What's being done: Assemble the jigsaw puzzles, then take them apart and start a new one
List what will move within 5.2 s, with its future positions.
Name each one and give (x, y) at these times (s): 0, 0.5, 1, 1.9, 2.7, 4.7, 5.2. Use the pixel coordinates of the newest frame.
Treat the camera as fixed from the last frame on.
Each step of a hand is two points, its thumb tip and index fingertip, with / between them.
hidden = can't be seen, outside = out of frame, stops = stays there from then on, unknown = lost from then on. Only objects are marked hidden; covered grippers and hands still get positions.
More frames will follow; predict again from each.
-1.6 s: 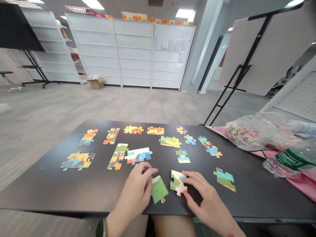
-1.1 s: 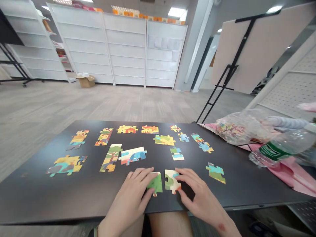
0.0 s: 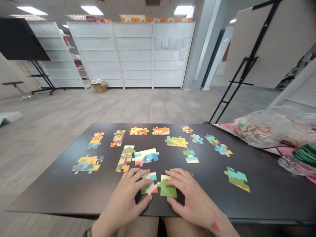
cream puzzle piece with green, blue and red patches: (150, 184) (153, 186) (156, 186) stops
left hand: (147, 195)/(154, 186) (148, 194)/(159, 177) (151, 196)/(161, 188) (152, 196)/(162, 189) (151, 197)/(159, 180) (152, 200)/(161, 187) (153, 199)/(158, 191)
right hand: (173, 199)/(165, 188) (176, 201)/(167, 190) (174, 198)/(165, 191) stops

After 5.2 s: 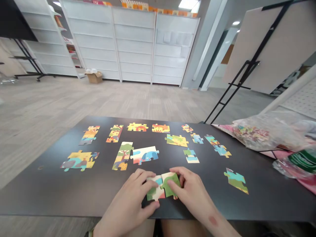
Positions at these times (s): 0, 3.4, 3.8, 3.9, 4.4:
green tree puzzle piece: (170, 184) (249, 192) stops
turquoise and olive puzzle piece: (236, 180) (182, 186) (209, 181) (217, 179) (217, 178)
green, blue and cream striped puzzle piece: (191, 156) (191, 156) (191, 156) (191, 156) (188, 164)
right hand: (171, 180)/(169, 173) (188, 196)/(177, 194) (214, 190)/(205, 186) (220, 187)/(214, 183) (190, 171)/(184, 160)

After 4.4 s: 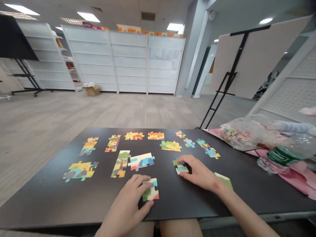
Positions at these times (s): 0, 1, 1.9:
green, blue and cream striped puzzle piece: (181, 167) (169, 188) (164, 187)
left hand: (147, 199)/(156, 186) (148, 199)/(156, 184) (148, 200)/(156, 192)
right hand: (182, 173)/(176, 163) (180, 200)/(167, 186) (172, 194)/(159, 193)

